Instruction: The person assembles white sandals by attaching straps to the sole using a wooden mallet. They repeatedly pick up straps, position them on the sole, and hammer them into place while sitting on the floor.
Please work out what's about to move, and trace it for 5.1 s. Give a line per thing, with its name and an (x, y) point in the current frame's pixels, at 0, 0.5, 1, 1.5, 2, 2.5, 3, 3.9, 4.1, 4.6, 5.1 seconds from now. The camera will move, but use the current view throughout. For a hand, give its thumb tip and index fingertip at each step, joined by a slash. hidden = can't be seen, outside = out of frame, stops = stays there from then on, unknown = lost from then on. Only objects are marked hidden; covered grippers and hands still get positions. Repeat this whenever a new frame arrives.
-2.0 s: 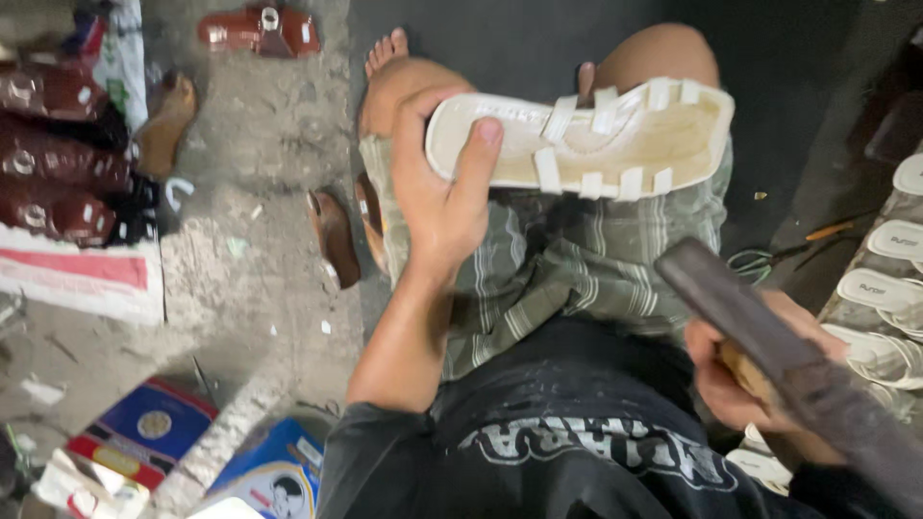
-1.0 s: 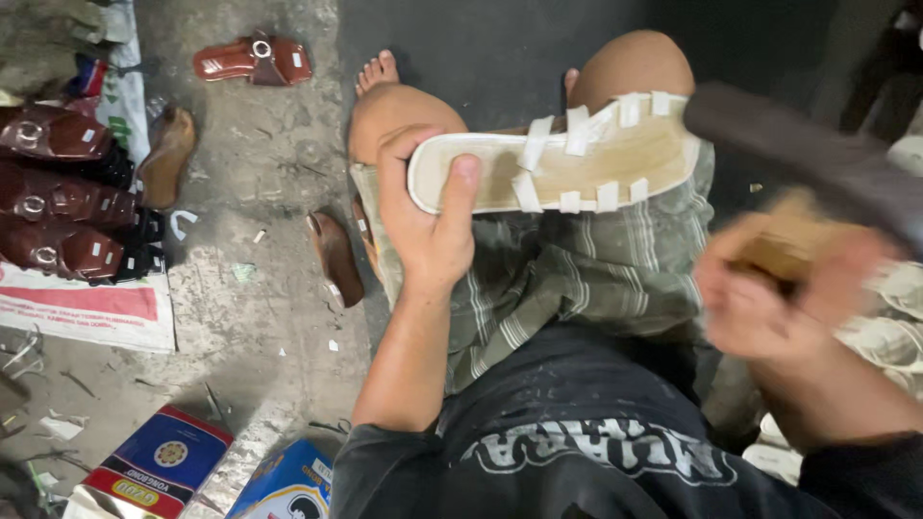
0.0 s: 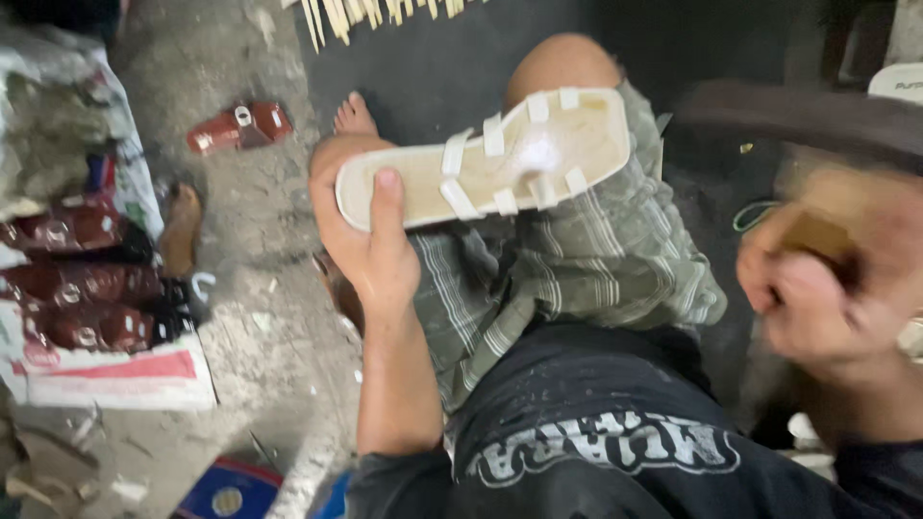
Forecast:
wooden-handled cobbler's hammer: (822, 159) (694, 263) (629, 208) (724, 211) (684, 253) stops
white strappy sandal: (483, 166) (495, 160) (494, 175) (460, 189) (441, 234) (469, 230) (548, 181) (519, 186) (586, 198) (444, 254) (445, 234)
wooden shoe last: hidden hidden hidden hidden hidden (417, 201) (494, 163) (505, 159) (512, 184) (533, 264) (590, 328)
grey shank strip: hidden hidden hidden hidden hidden (648, 96) (531, 211) (528, 199) (525, 221) hidden hidden
left hand: (390, 169)/(370, 157) (400, 164)/(385, 155) (407, 174)/(387, 164) (380, 215)/(354, 191) (348, 232)/(335, 221) (370, 250)/(347, 225) (459, 230)/(420, 184) (438, 204)/(393, 184) (418, 205)/(415, 174) (285, 310)/(370, 179) (273, 237)/(373, 118)
right hand: (752, 250)/(769, 185) (661, 274)/(666, 230) (640, 257)/(638, 210) (699, 215)/(702, 204) (622, 135)/(628, 142) (657, 114)/(669, 107) (576, 210)/(572, 192) (633, 172)/(689, 154) (720, 183)/(741, 164) (578, 296)/(568, 238) (634, 291)/(594, 248)

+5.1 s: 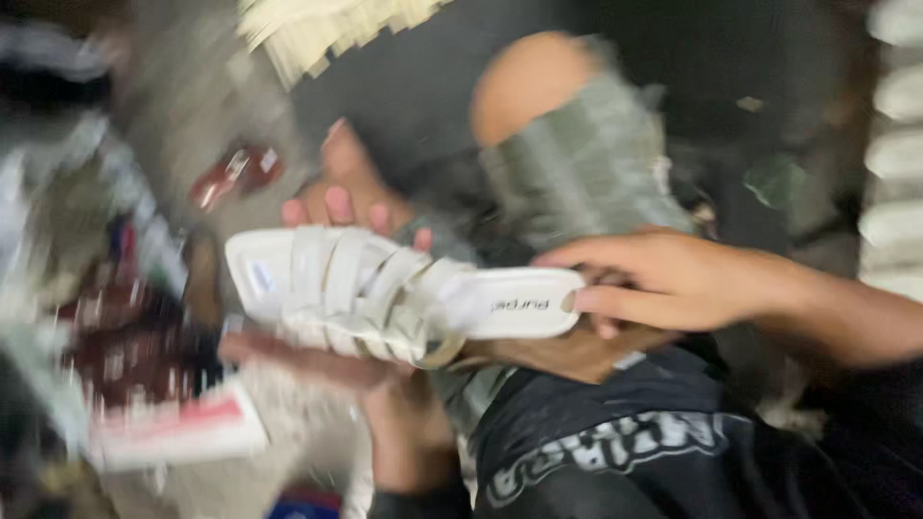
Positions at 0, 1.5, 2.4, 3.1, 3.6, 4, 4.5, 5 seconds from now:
wooden shoe last: (562, 346) (616, 303) (516, 264) (550, 337) (517, 316) (484, 289) (457, 240) (492, 267)
white sandal insole: hidden hidden (424, 240) (505, 313) (465, 231) (475, 204) (448, 185) (480, 175)
left hand: (229, 349)/(297, 210) (545, 270)/(507, 207) (433, 300)/(461, 237) (459, 294)/(564, 258) (501, 277)/(482, 246) (457, 256)/(424, 222) (438, 227)/(403, 208) (471, 231)/(434, 196)

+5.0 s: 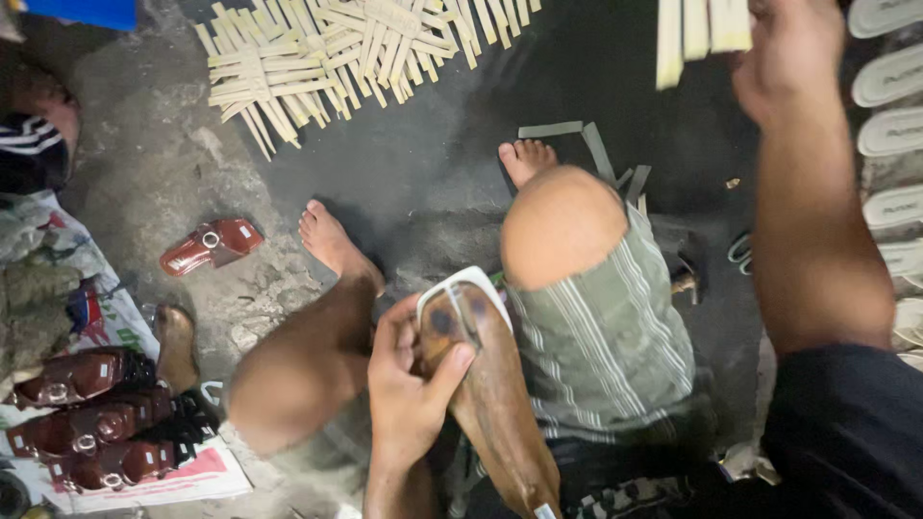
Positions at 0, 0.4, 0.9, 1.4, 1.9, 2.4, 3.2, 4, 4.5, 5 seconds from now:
wooden shoe last: (487, 396) (528, 493) outside (543, 518) outside (535, 511) (549, 508) (609, 477) (617, 479) (563, 493)
white sandal insole: (479, 284) (502, 362) (523, 411) (529, 391) (512, 400) (512, 391) (519, 398) (598, 372) (599, 369) (552, 371)
white four-strap sandal upper: (704, 32) (686, 343) (582, 423) (578, 432) (568, 426) (561, 433) (544, 487) (652, 452) (663, 451) (592, 449)
left hand: (467, 350)/(428, 299) (518, 434)/(485, 369) (526, 509)/(500, 411) (523, 497)/(501, 397) (509, 510)/(492, 397) (502, 502)/(486, 399) (507, 508)/(489, 408) outside/(502, 501) (518, 465)/(512, 444) (497, 480)/(492, 439)
right hand: outside (731, 366)/(708, 350) (574, 487)/(559, 443) (595, 472)/(577, 429) (615, 410)/(611, 391) (590, 400)/(589, 391) (589, 413)/(582, 395) (660, 446)/(641, 387) (665, 455)/(639, 386) (600, 444)/(570, 387)

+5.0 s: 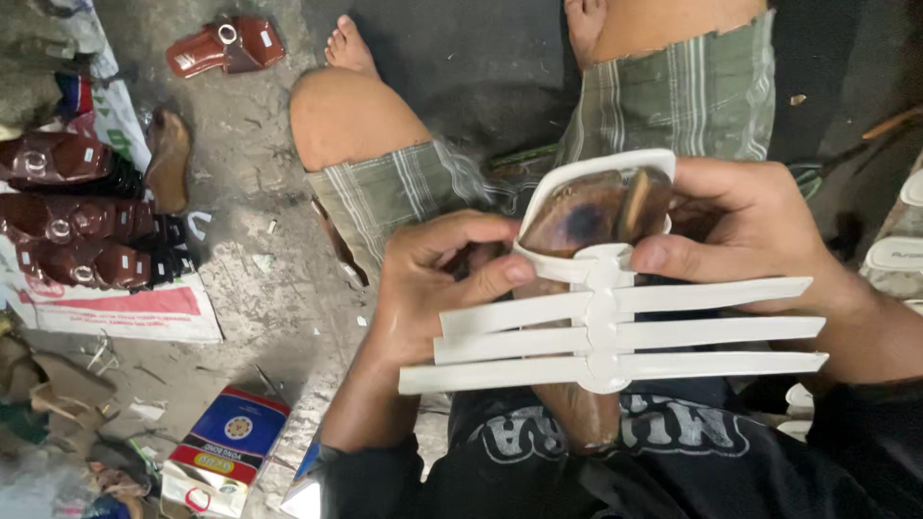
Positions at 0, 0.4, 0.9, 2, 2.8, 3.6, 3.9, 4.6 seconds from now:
wooden shoe last: (584, 303) (575, 267) (566, 275) (728, 309) (677, 349) (485, 342) (483, 350) (531, 271)
white sandal insole: (606, 163) (586, 115) (557, 129) (689, 216) (683, 283) (461, 283) (455, 288) (526, 154)
white four-strap sandal upper: (603, 320) (587, 270) (582, 277) (750, 275) (713, 389) (448, 357) (446, 358) (519, 291)
left hand: (516, 273)/(516, 241) (555, 331)/(562, 235) (531, 329)/(538, 256) (546, 326)/(557, 324) (570, 391)/(635, 303) (468, 405)/(496, 278) (452, 413)/(494, 284) (556, 369)/(539, 263)
right hand: (640, 256)/(615, 202) (670, 191)/(645, 134) (704, 311)/(688, 298) (761, 289)/(773, 241) (659, 310)/(656, 273) (577, 354)/(580, 345) (570, 351)/(570, 344) (599, 261)/(573, 236)

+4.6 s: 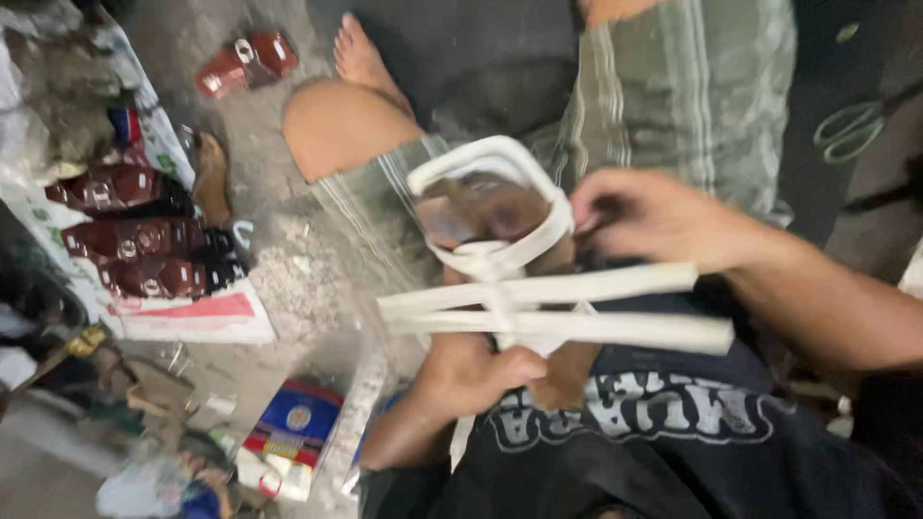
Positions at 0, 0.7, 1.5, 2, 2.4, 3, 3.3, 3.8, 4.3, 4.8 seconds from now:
wooden shoe last: (512, 274) (541, 266) (526, 276) (564, 247) (560, 267) (535, 266) (515, 282) (513, 288) (526, 281) (614, 290)
white sandal insole: (487, 156) (525, 123) (502, 160) (557, 118) (522, 174) (513, 142) (486, 158) (482, 174) (499, 161) (589, 209)
white four-strap sandal upper: (505, 296) (565, 267) (519, 293) (588, 267) (575, 272) (540, 285) (506, 292) (505, 302) (516, 297) (651, 278)
left hand: (550, 373)/(521, 264) (475, 299)/(461, 275) (453, 271)/(446, 270) (503, 264)/(486, 264) (504, 260)/(488, 270) (460, 272)/(444, 276) (436, 267)/(433, 267) (438, 268)/(433, 258) (446, 266)/(441, 268) (541, 274)/(532, 272)
right hand: (582, 254)/(557, 226) (645, 217)/(650, 223) (613, 229)/(601, 219) (681, 252)/(652, 178) (597, 292)/(575, 258) (635, 229)/(633, 219) (600, 232)/(588, 221) (590, 238)/(572, 228) (599, 238)/(581, 226) (693, 153)/(649, 132)

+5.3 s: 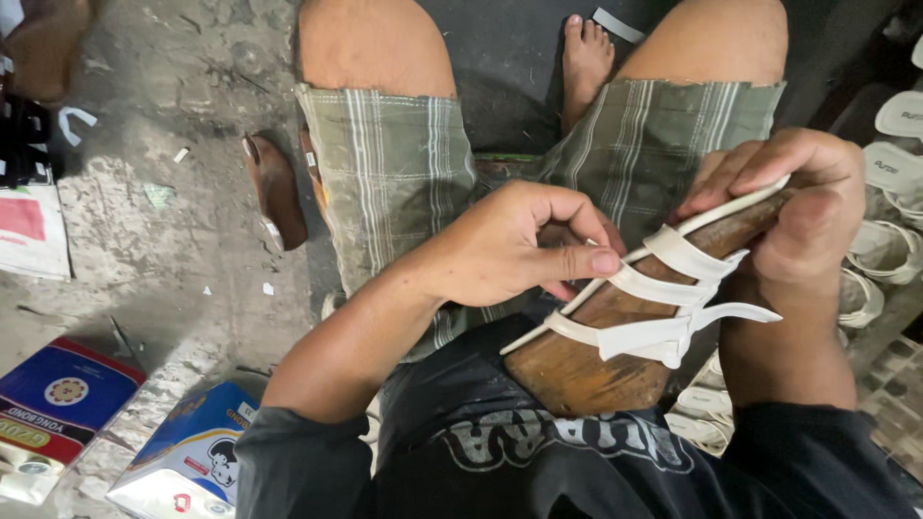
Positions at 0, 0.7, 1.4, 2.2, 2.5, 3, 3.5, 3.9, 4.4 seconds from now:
wooden shoe last: (642, 314) (651, 292) (653, 335) (565, 236) (527, 244) (507, 288) (603, 282) hidden hidden
white sandal insole: (642, 252) (655, 204) (662, 287) (598, 117) (548, 131) (490, 223) (618, 117) (482, 84) (548, 102)
white four-strap sandal upper: (685, 306) (700, 279) (694, 331) (568, 243) (509, 243) (490, 287) (650, 164) (477, 89) (550, 83)
left hand: (608, 262)/(602, 265) (586, 301)/(555, 277) (589, 309)/(574, 303) (583, 311)/(536, 181) (518, 290)/(502, 180) (460, 321)/(508, 225) (567, 145)/(491, 22) (410, 143)/(331, 26) (446, 67)/(398, 12)
right hand: (827, 223)/(744, 204) (795, 173)/(752, 180) (868, 248)/(789, 216) (683, 300)/(681, 226) (615, 311)/(609, 293) (557, 298)/(544, 283) (619, 244)/(578, 150) (663, 201)/(657, 203) (644, 254)/(666, 242)

